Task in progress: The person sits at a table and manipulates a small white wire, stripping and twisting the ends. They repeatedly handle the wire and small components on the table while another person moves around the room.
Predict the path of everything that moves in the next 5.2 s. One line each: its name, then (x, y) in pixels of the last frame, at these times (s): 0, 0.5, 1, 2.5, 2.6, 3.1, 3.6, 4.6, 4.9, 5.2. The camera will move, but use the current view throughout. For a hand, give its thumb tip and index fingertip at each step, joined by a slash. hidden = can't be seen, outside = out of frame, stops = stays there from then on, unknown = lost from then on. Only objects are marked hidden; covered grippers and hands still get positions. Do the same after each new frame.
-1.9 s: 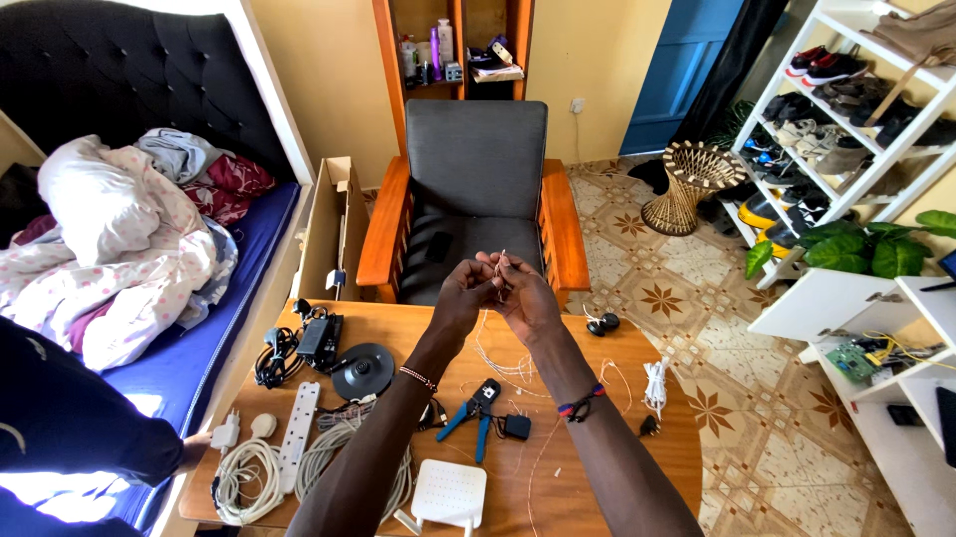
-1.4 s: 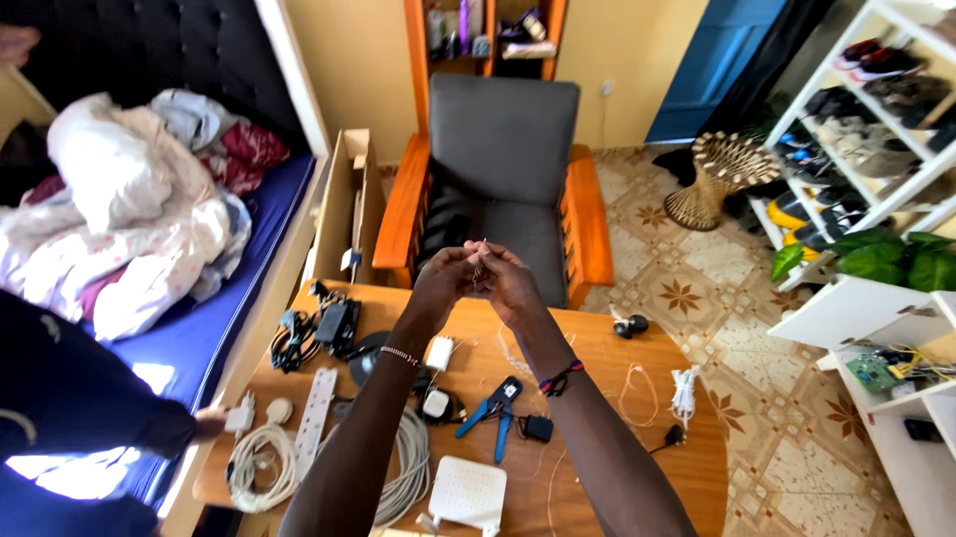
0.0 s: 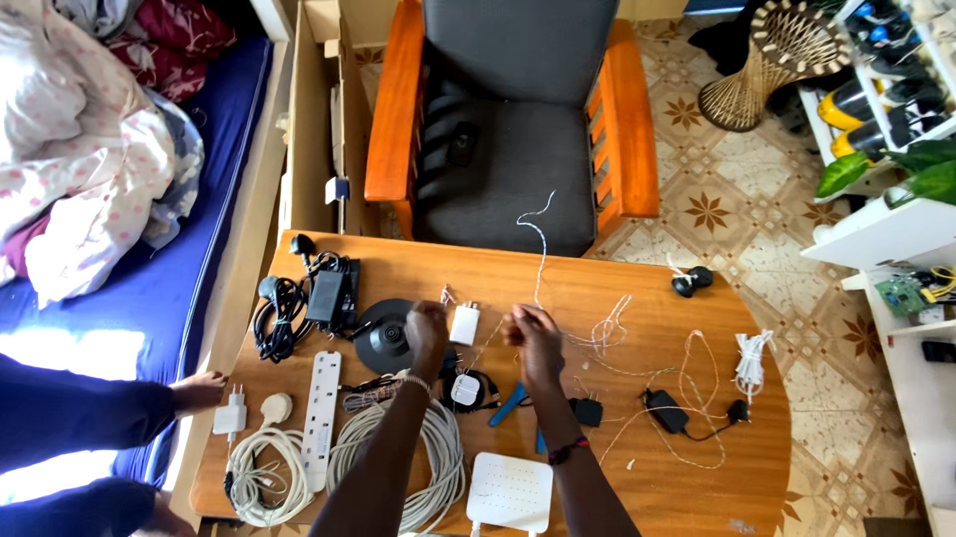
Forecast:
green-and-white twisted wire: (500, 325) (492, 345) (608, 226) (849, 304) (841, 286) (825, 311) (781, 277) (789, 287) (794, 282) (805, 313)
left hand: (438, 311)/(442, 311) (480, 343)/(478, 345) (556, 218)/(545, 214) (840, 298)/(813, 286) (820, 274)/(793, 263) (813, 311)/(806, 295) (695, 249)/(686, 246) (733, 266)/(730, 254) (727, 269)/(720, 259) (753, 281)/(745, 262)
right hand: (519, 312)/(515, 311) (500, 344)/(502, 319) (680, 269)/(657, 258) (824, 304)/(790, 284) (806, 297)/(766, 278) (828, 318)/(766, 291) (818, 325)/(768, 299) (801, 317)/(773, 298) (805, 321)/(777, 297) (780, 355)/(750, 329)

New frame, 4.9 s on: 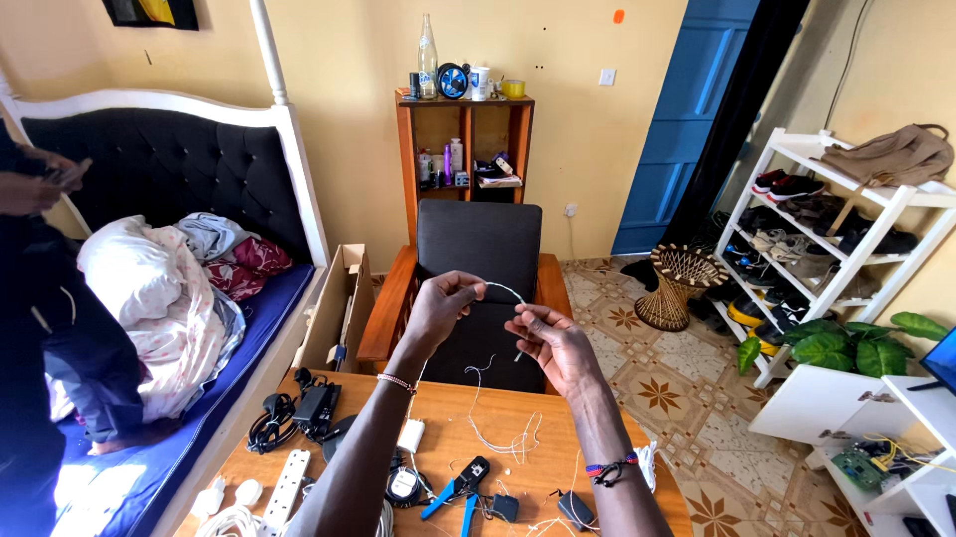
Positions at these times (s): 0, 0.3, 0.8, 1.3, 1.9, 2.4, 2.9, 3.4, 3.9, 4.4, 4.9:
green-and-white twisted wire: (506, 288) (504, 296) (507, 300) (522, 331) (522, 310) (523, 316) (519, 310) (512, 306) (517, 299) (511, 307) (517, 299)
left hand: (481, 288)/(484, 288) (484, 286)/(488, 284) (487, 325)/(490, 323) (506, 355)/(512, 349) (513, 305)/(517, 304) (511, 290)/(513, 288) (516, 292)/(519, 289) (519, 304)/(520, 301) (525, 299)/(537, 299) (515, 302)/(519, 298) (503, 298)/(505, 292)
right hand: (532, 317)/(523, 310) (514, 328)/(505, 322) (532, 317)/(520, 300) (546, 302)/(539, 284) (526, 311)/(519, 304) (537, 316)/(523, 308) (527, 318)/(517, 311) (519, 317)/(514, 315) (528, 313)/(538, 307) (519, 318)/(509, 316) (529, 309)/(518, 308)

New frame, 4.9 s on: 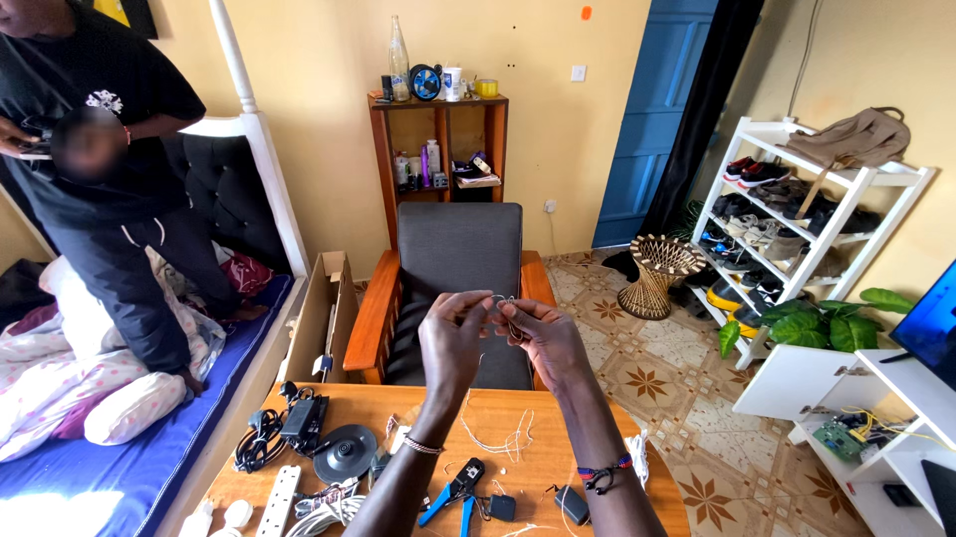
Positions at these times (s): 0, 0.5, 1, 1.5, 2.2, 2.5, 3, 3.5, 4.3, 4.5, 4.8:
green-and-white twisted wire: (500, 301) (506, 309) (496, 344) (502, 375) (513, 375) (504, 370) (475, 372) (487, 379) (532, 391) (533, 387) (516, 384)
left hand: (486, 301)/(487, 295) (500, 312)/(504, 299) (485, 350)/(491, 338) (489, 382)/(498, 374) (499, 395)/(501, 380) (486, 381)/(487, 372) (455, 382)/(462, 383) (471, 389)/(478, 399) (529, 418)/(523, 420) (525, 416)/(523, 416) (510, 414)/(508, 409)
right hand: (513, 310)/(502, 310) (509, 312)/(500, 312) (496, 348)/(497, 348) (498, 382)/(499, 369) (508, 376)/(510, 377) (505, 371)/(506, 374) (479, 374)/(478, 375) (490, 381)/(484, 382) (533, 384)/(532, 390) (533, 383)/(533, 389) (516, 388)/(515, 391)

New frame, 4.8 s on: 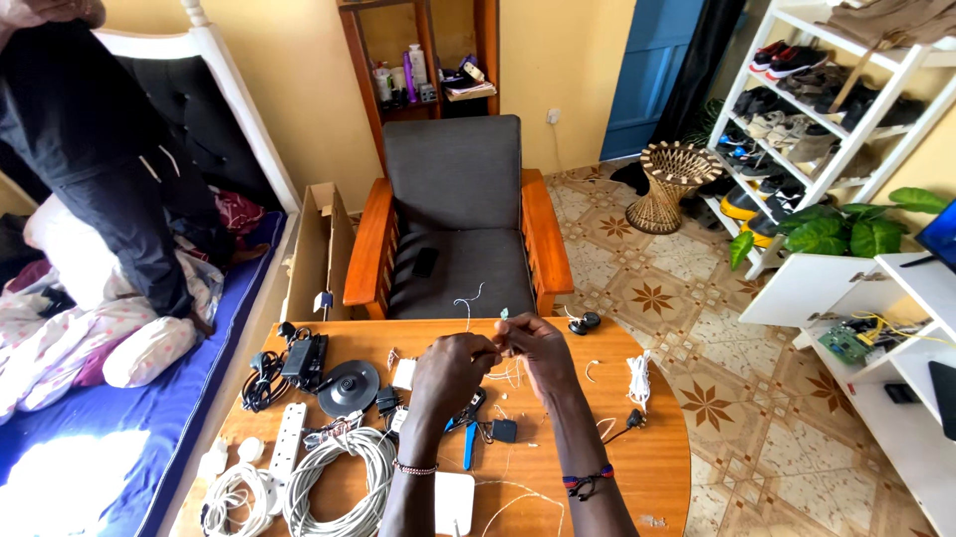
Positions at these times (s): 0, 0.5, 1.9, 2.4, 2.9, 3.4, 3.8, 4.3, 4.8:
green-and-white twisted wire: (503, 324) (476, 344) (473, 346) (470, 334) (459, 324) (468, 313) stops
left hand: (497, 355)/(495, 350) (482, 357)/(462, 348) (468, 343)/(471, 342) (466, 333)/(472, 323) (457, 318)/(456, 335) (465, 302)/(465, 324) (461, 302)/(461, 312) (470, 309)/(460, 322) (459, 300)/(456, 311)
right hand: (504, 326)/(504, 330) (483, 335)/(481, 343) (479, 352)/(479, 359) (479, 335)/(474, 350) (466, 338)/(453, 342) (470, 322)/(462, 330) (468, 326)/(466, 328) (471, 316)/(466, 312) (469, 312)/(465, 308)

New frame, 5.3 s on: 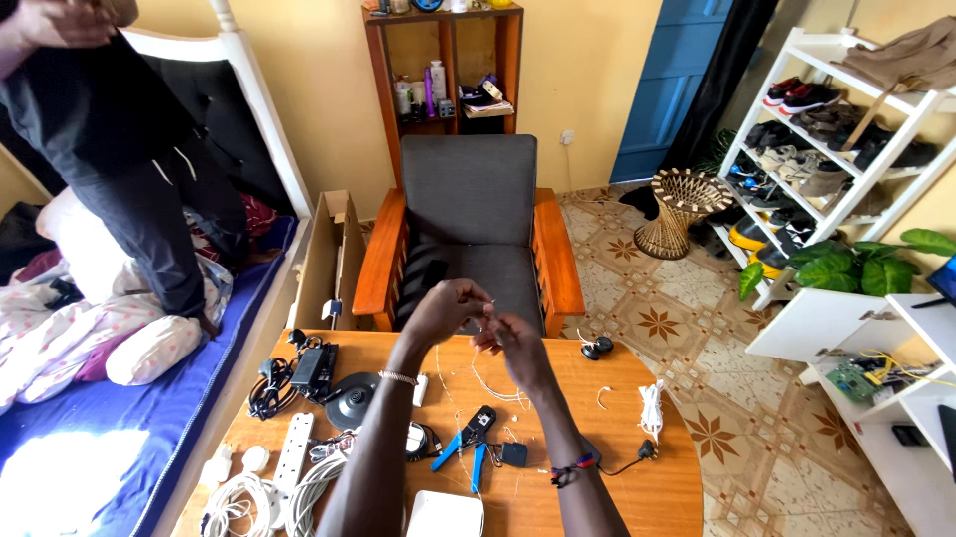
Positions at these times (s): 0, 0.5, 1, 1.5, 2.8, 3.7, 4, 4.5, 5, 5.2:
left hand: (485, 307)/(485, 305) (485, 316)/(483, 315) (482, 330)/(488, 324) (487, 327)/(487, 326) (508, 339)/(508, 345) (496, 334)/(477, 319) (481, 309)/(478, 302) (480, 318)/(482, 311) (490, 318)/(495, 319) (489, 307)/(482, 320)
right hand: (496, 319)/(479, 324) (490, 330)/(478, 332) (489, 334)/(476, 340) (489, 346)/(478, 355) (502, 306)/(491, 310) (499, 324)/(491, 328) (500, 324)/(486, 326) (491, 328)/(479, 342) (502, 322)/(499, 343) (505, 315)/(496, 336)

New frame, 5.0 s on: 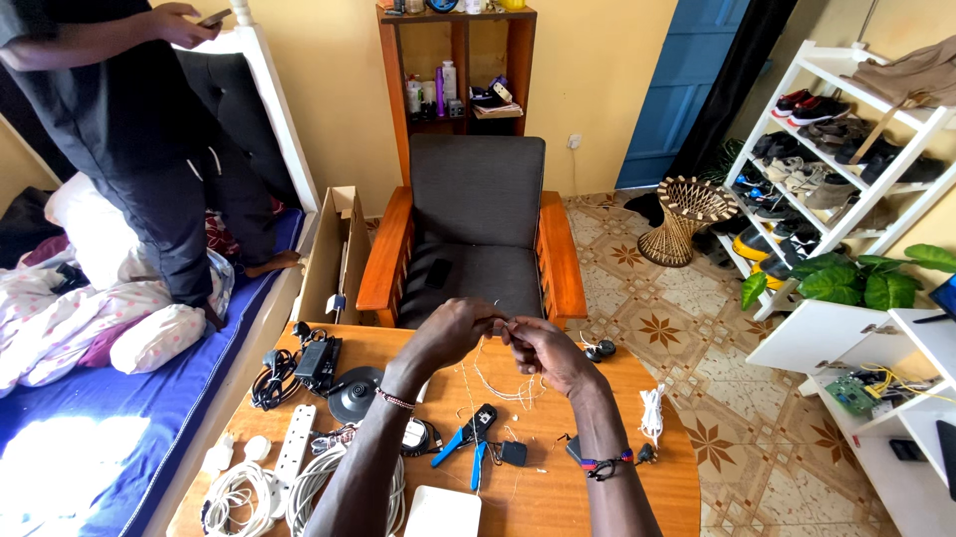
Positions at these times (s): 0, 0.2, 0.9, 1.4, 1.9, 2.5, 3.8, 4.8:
left hand: (500, 318)/(505, 319) (499, 306)/(491, 320) (501, 308)/(491, 328) (497, 303)/(487, 329) (507, 339)/(501, 342) (491, 311)/(498, 311) (501, 326)/(499, 322) (494, 323)/(504, 321)
right hand: (511, 322)/(508, 344) (515, 316)/(505, 336) (513, 331)/(491, 339) (509, 337)/(496, 351) (506, 355)/(501, 360) (518, 332)/(511, 337) (510, 335)/(506, 339) (504, 338)/(499, 345)

